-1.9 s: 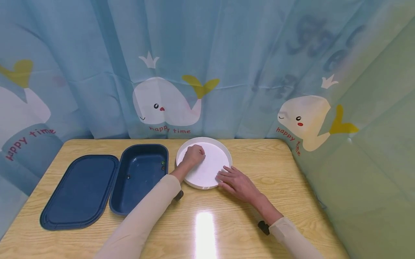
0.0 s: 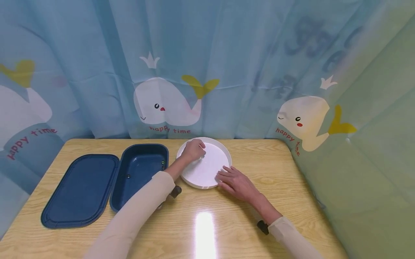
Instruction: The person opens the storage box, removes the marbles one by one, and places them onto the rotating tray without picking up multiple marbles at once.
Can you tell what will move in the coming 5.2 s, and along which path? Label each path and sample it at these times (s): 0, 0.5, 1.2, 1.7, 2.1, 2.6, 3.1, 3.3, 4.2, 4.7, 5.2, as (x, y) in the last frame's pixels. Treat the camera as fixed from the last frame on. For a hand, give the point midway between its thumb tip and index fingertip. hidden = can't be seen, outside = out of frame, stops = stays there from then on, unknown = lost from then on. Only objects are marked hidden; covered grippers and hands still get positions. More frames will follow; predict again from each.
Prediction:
yellow-green glass marble: (163, 163) (163, 163) (163, 163) (163, 163) (163, 163) (163, 163) (163, 162) (163, 161) (161, 154) (174, 150) (192, 150)
left hand: (204, 150) (195, 144) (167, 154) (161, 159) (161, 160) (161, 162) (162, 162) (161, 161) (161, 154) (174, 151) (192, 152)

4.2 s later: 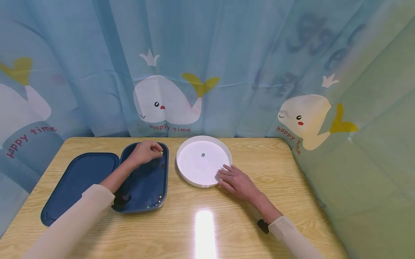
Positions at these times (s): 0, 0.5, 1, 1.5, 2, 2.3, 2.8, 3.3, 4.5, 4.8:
yellow-green glass marble: (161, 153) (174, 149) (192, 149) (200, 149) (200, 150) stops
left hand: (161, 153) (174, 150) (192, 150) (199, 150) (199, 151) (198, 152) (197, 153) (199, 152) (199, 149) (200, 146)

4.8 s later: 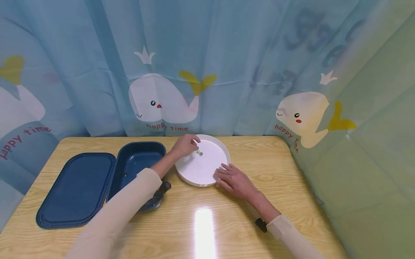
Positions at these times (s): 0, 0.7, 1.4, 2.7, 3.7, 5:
dark glass marble: hidden (160, 166) (160, 166) (159, 165) (163, 151) (197, 152)
left hand: (198, 145) (174, 149) (158, 161) (159, 166) (163, 154) (196, 154)

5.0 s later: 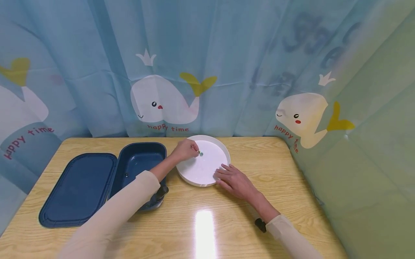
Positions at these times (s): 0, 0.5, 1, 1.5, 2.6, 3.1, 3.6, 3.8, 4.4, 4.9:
left hand: (197, 154) (198, 156) (197, 156) (197, 157) (195, 151) (194, 148) (180, 156) (174, 160) (160, 175) (157, 190)

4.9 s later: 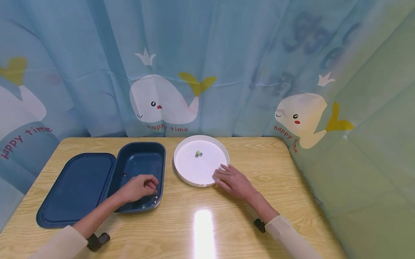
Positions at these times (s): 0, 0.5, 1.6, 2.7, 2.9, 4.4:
blue-gray glass marble: (156, 197) (156, 197) (157, 196) (159, 194) (158, 191) (182, 159)
left hand: (156, 190) (155, 196) (156, 199) (157, 196) (158, 194) (182, 160)

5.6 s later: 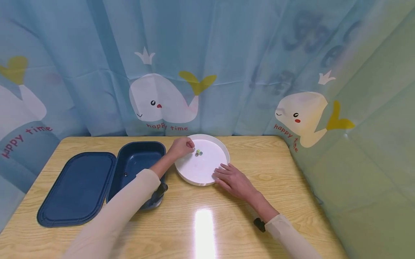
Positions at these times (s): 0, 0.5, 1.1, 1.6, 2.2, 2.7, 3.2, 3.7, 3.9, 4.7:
left hand: (193, 149) (194, 150) (194, 151) (194, 152) (194, 150) (195, 147) (187, 155) (171, 164) (162, 170) (151, 192)

